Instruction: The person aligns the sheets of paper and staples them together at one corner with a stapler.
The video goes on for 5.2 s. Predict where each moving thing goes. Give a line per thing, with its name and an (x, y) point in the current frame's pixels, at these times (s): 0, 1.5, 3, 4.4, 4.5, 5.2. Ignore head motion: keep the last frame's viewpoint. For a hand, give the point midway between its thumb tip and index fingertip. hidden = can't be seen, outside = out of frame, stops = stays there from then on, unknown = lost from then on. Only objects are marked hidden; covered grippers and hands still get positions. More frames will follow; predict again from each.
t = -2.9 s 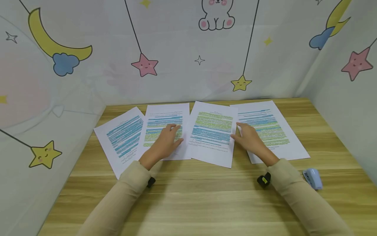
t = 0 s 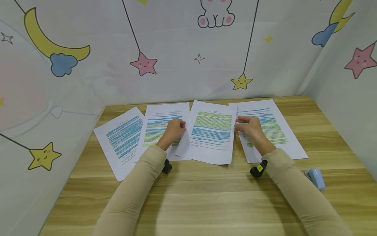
paper sheet highlighted green above blue: (211, 132) (212, 135) (216, 148) (217, 157) (217, 157) (218, 161)
left hand: (183, 126) (183, 131) (182, 145) (182, 154) (182, 155) (182, 159)
right hand: (232, 121) (233, 124) (238, 132) (238, 141) (238, 141) (238, 144)

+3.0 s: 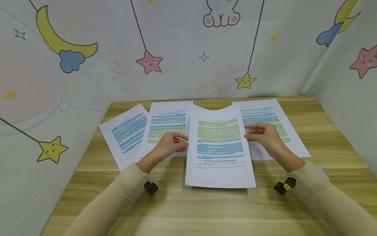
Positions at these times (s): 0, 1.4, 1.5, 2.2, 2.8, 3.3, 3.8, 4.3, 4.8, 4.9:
paper sheet highlighted green above blue: (219, 146) (220, 155) (220, 154) (221, 158) (221, 161) (221, 163) stops
left hand: (186, 142) (185, 151) (185, 151) (186, 155) (187, 159) (187, 161) stops
right hand: (241, 130) (241, 138) (241, 139) (241, 142) (241, 145) (240, 147) (241, 149) (242, 151) stops

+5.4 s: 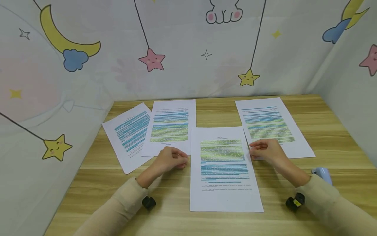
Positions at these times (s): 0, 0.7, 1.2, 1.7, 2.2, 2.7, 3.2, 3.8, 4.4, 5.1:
left hand: (184, 159) (176, 147) (173, 144) (166, 139) (159, 134) (152, 130) (147, 128) stops
right hand: (245, 148) (233, 137) (223, 132) (216, 127) (207, 125) (202, 121) (197, 120) (194, 119) stops

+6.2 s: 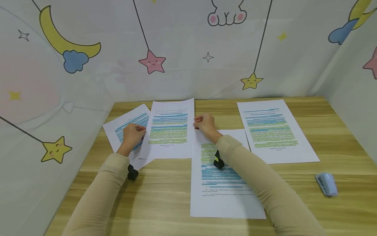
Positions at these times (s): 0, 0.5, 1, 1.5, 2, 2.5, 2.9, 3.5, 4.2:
paper sheet highlighted blue above green: (168, 128) (165, 128) (164, 129) (168, 129) (177, 131) (184, 132) (189, 134) (201, 138) (212, 143)
left hand: (143, 130) (140, 129) (138, 128) (142, 129) (148, 130) (156, 131) (161, 131) (172, 133) (181, 139)
right hand: (190, 122) (187, 121) (186, 121) (190, 121) (200, 122) (209, 123) (213, 124) (226, 127) (237, 133)

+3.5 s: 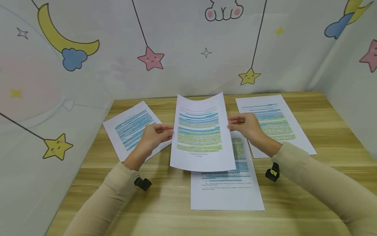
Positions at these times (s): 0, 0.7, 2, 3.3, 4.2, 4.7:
paper sheet highlighted blue above green: (200, 133) (210, 139) (220, 158) (222, 163) stops
left hand: (171, 130) (180, 135) (187, 155) (189, 162) stops
right hand: (224, 123) (235, 128) (246, 146) (245, 152) stops

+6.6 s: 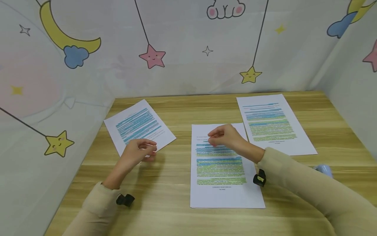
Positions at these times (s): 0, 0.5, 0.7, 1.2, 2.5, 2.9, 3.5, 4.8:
left hand: (153, 145) (141, 141) (137, 140) (132, 140) (112, 137) (110, 140) (112, 141) (113, 143)
right hand: (205, 138) (194, 134) (190, 132) (185, 126) (166, 124) stops

